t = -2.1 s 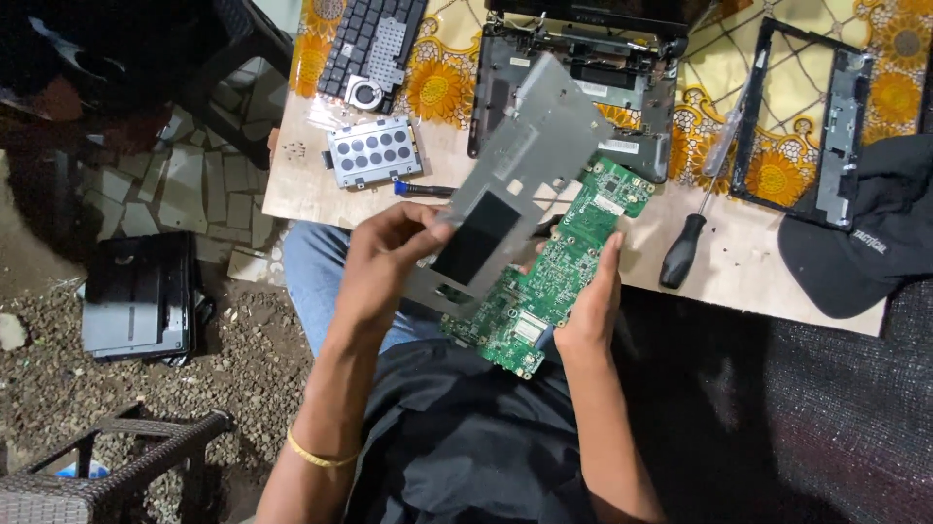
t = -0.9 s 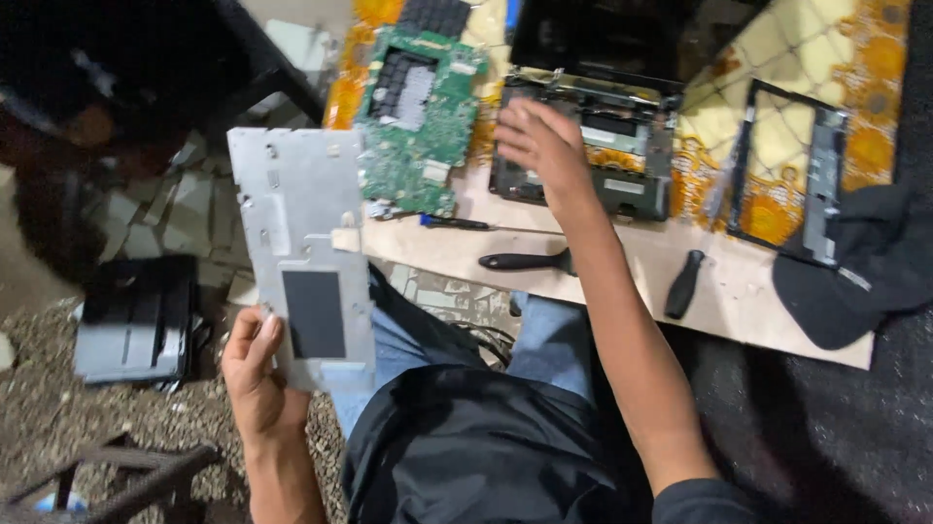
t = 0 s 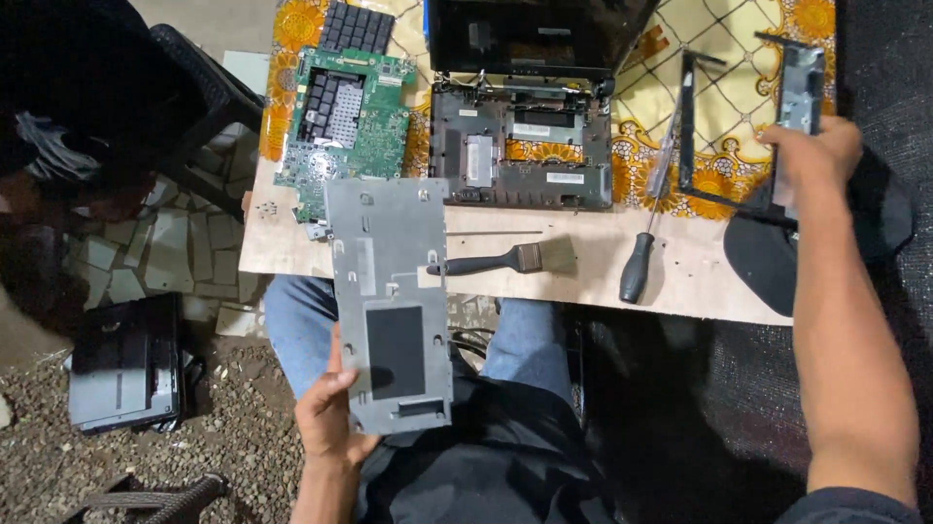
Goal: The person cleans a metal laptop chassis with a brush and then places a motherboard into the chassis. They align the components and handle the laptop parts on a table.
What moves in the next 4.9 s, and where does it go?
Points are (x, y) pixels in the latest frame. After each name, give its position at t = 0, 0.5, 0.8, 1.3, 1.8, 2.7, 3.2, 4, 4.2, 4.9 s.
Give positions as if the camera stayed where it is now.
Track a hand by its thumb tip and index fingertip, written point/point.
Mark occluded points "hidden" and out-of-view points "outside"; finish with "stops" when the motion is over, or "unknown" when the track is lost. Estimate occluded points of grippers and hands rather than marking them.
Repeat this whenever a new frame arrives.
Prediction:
silver metal keyboard plate: (389, 303) (506, 353) (437, 334) (413, 335) (394, 343) (440, 341) (454, 334) (460, 332) (457, 331) (454, 335)
black laptop palmrest frame: (773, 134) (800, 186) (691, 244) (539, 287) (479, 319) (501, 340) stops
left hand: (350, 373)/(347, 315) (441, 396)/(490, 353) (429, 335)/(404, 286) (397, 312)/(417, 295) (370, 320)/(378, 312) (414, 321)/(409, 298) (429, 319)/(421, 295) (433, 319)/(413, 288) stops
right hand: (758, 139)/(785, 120) (780, 194)/(848, 184) (699, 256)/(712, 247) (542, 297)/(556, 283) (494, 308)/(501, 295) (512, 342)/(516, 326) (504, 341)/(512, 320) (509, 342)/(516, 324) (510, 342)/(517, 325) (502, 347)/(512, 326)

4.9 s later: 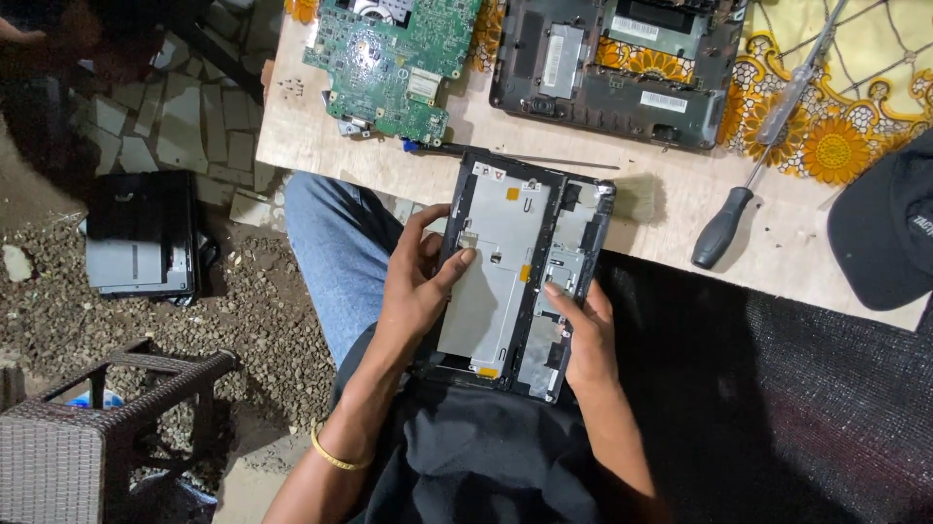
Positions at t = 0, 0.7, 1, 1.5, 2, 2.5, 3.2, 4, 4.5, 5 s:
silver metal keyboard plate: (493, 271) (505, 228) (513, 219) (513, 219) (514, 218) (514, 221) (517, 212) (528, 241) (530, 265) (587, 274)
black laptop palmrest frame: (554, 282) (576, 239) (581, 231) (583, 227) (584, 226) (587, 228) (599, 221) (598, 227) (587, 233) (561, 189)
left hand: (468, 253)/(450, 212) (486, 228)/(464, 168) (496, 238)/(465, 153) (499, 234)/(464, 150) (495, 237)/(459, 156) (509, 239)/(477, 194) (494, 224)/(463, 167) (495, 233)/(470, 219) (510, 259)/(502, 229) (569, 302)/(524, 240)
right hand: (543, 291)/(556, 268) (534, 242)/(558, 241) (557, 221)/(571, 233) (594, 213)/(607, 231) (591, 206)/(609, 217) (593, 208)/(610, 216) (591, 215)/(614, 219) (575, 223)/(587, 223) (560, 232)/(578, 242) (592, 235)/(596, 215)

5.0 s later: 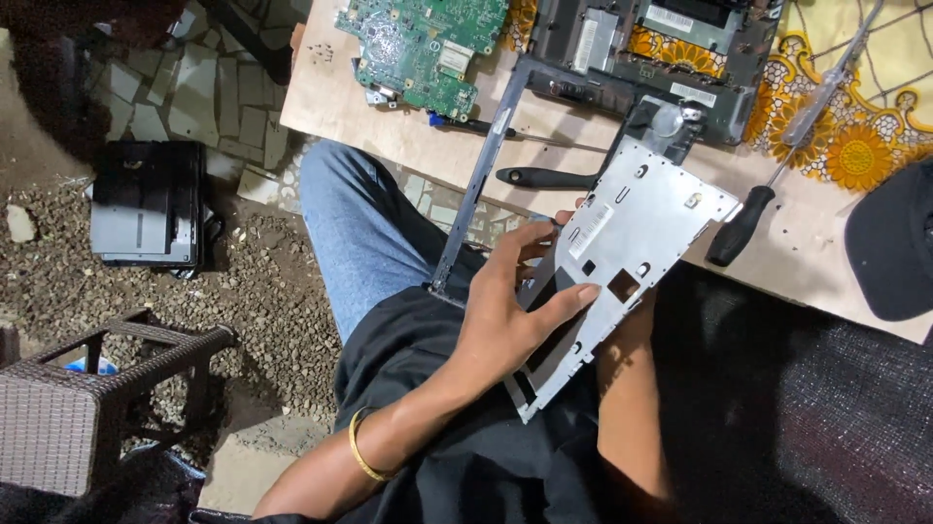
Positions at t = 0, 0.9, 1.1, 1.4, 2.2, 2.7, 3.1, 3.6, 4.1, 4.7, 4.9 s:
silver metal keyboard plate: (612, 262) (475, 226) (494, 235) (494, 232) (502, 235) (512, 241) (530, 234) (533, 230) (542, 226) (540, 228) (560, 219)
black laptop palmrest frame: (583, 182) (608, 237) (599, 246) (600, 246) (589, 251) (585, 251) (591, 252) (591, 250) (603, 244) (606, 241) (624, 239)
left hand: (594, 288)/(548, 226) (430, 193)/(433, 177) (451, 208)/(456, 196) (446, 203)/(449, 196) (467, 205)/(468, 199) (488, 210)/(481, 200) (505, 203)/(500, 197) (505, 207)/(489, 189) (510, 230)/(492, 199) (511, 225)/(495, 207) (520, 244)/(519, 198)
right hand: (612, 229)/(616, 210) (640, 230)/(615, 232) (623, 230)/(601, 234) (624, 235)/(604, 232) (619, 242)/(611, 233) (604, 241)/(598, 236) (601, 246)/(602, 243) (596, 242)/(598, 241) (604, 232)/(610, 226) (567, 238)/(595, 224) (587, 232)/(614, 223)

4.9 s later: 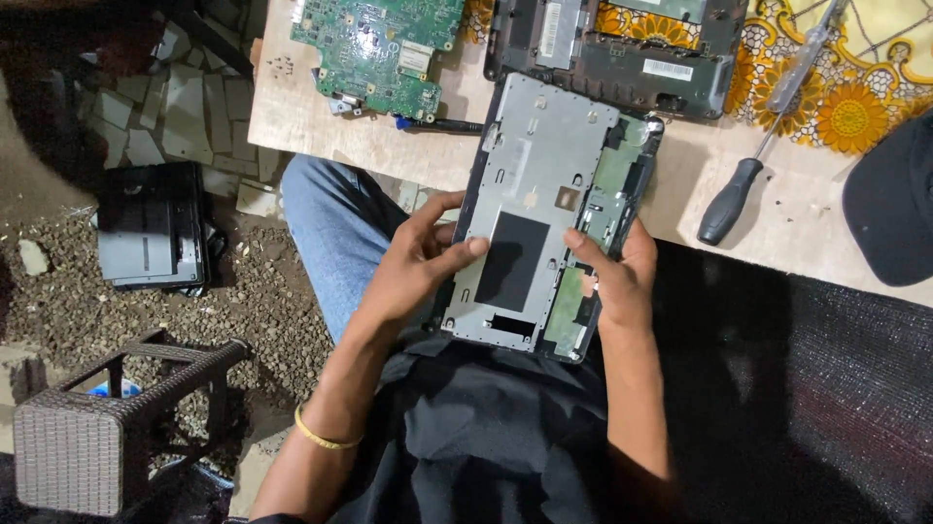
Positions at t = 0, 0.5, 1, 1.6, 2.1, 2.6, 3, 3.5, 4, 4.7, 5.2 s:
silver metal keyboard plate: (531, 213) (540, 199) (551, 200) (541, 207) (533, 194) (535, 182) (535, 167) (528, 134) (440, 141) (531, 167) (567, 159)
black laptop palmrest frame: (598, 227) (609, 216) (615, 216) (609, 226) (601, 212) (610, 204) (606, 188) (595, 183) (616, 190) (625, 204) (624, 199)
left hand: (491, 242)/(488, 195) (490, 272)/(489, 207) (478, 270)/(478, 221) (468, 270)/(467, 225) (483, 260)/(462, 198) (497, 258)/(454, 190) (475, 224)/(458, 211) (450, 171)/(446, 171) (403, 222)/(438, 194) (494, 142)/(498, 81) (543, 133)/(547, 85)
right hand: (559, 224)/(587, 211) (560, 210)/(595, 204) (570, 222)/(603, 207) (575, 233)/(604, 214) (544, 242)/(602, 190) (547, 229)/(610, 179) (581, 199)/(631, 181) (615, 197)/(628, 178) (644, 211)/(651, 195) (655, 200)/(693, 173) (644, 204)/(686, 176)

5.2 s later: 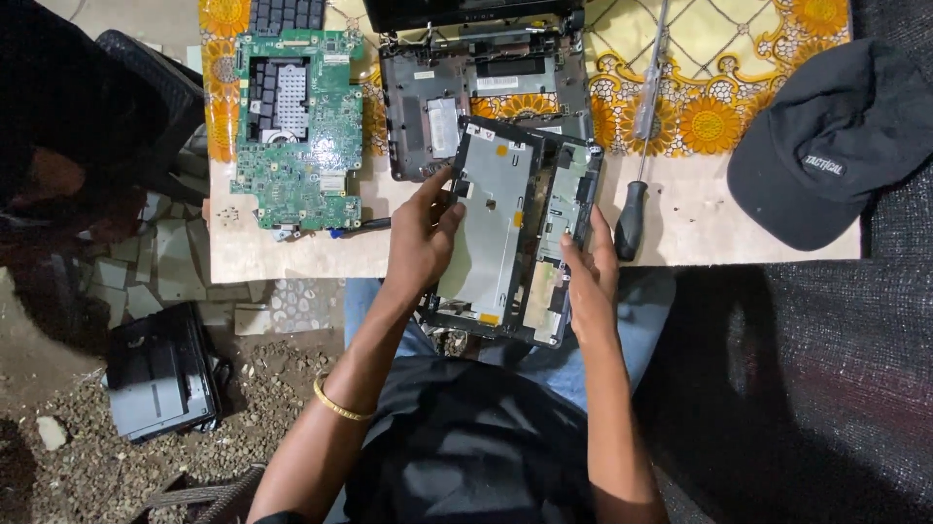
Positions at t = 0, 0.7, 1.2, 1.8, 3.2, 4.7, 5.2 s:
silver metal keyboard plate: (485, 221) (493, 230) (497, 229) (499, 259) (483, 269) (494, 231) (478, 237)
black laptop palmrest frame: (551, 239) (551, 239) (556, 240) (565, 259) (547, 270) (563, 241) (537, 246)
left hand: (457, 206)/(450, 168) (474, 213)/(458, 179) (478, 210)/(462, 182) (474, 226)/(469, 213) (459, 264)/(441, 216) (454, 274)/(422, 262) (432, 269)/(422, 277)
right hand: (567, 239)/(597, 205) (563, 237)/(593, 202) (571, 239)/(599, 207) (551, 279)/(613, 225) (534, 287)/(553, 254) (540, 249)/(573, 226) (523, 237)/(547, 220)

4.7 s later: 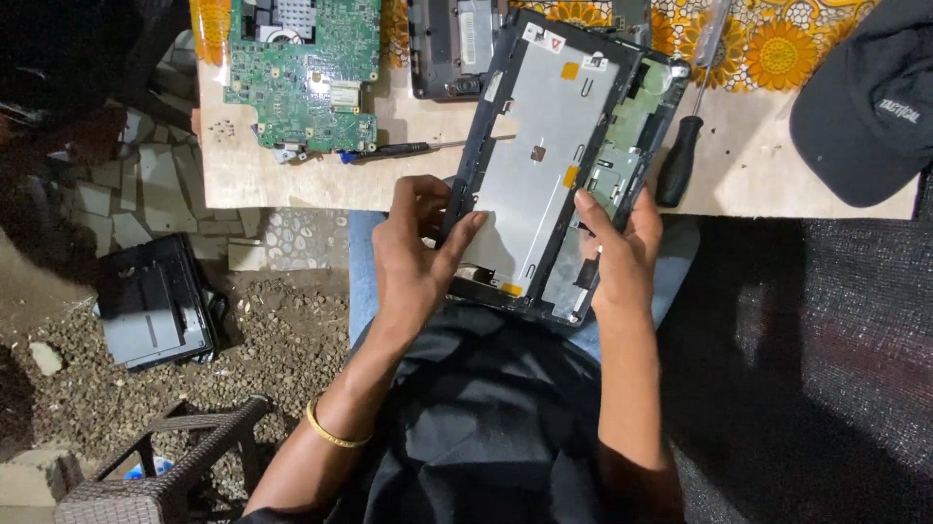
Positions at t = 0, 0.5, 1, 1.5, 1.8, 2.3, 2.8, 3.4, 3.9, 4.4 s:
silver metal keyboard plate: (534, 166) (507, 174) (504, 176) (509, 170) (507, 170) (512, 170) (514, 184) (514, 230) (505, 258) (509, 259)
black laptop palmrest frame: (604, 183) (570, 188) (564, 191) (569, 184) (568, 180) (571, 181) (569, 193) (566, 237) (565, 270) (563, 273)
left hand: (484, 213)/(449, 196) (454, 207)/(443, 216) (445, 208)/(439, 221) (456, 209)/(446, 220) (457, 252)/(450, 221) (465, 250)/(452, 220) (473, 266)/(441, 205) (464, 270)/(464, 251) (452, 285)/(458, 266) (460, 289)/(461, 276)
right hand: (579, 190)/(615, 167) (557, 177)/(583, 159) (562, 201)/(618, 154) (555, 207)/(617, 151) (553, 202)/(611, 150) (546, 206)/(617, 148) (544, 221)/(618, 154) (536, 266)/(615, 203) (608, 262)/(630, 236) (566, 189)/(564, 151)

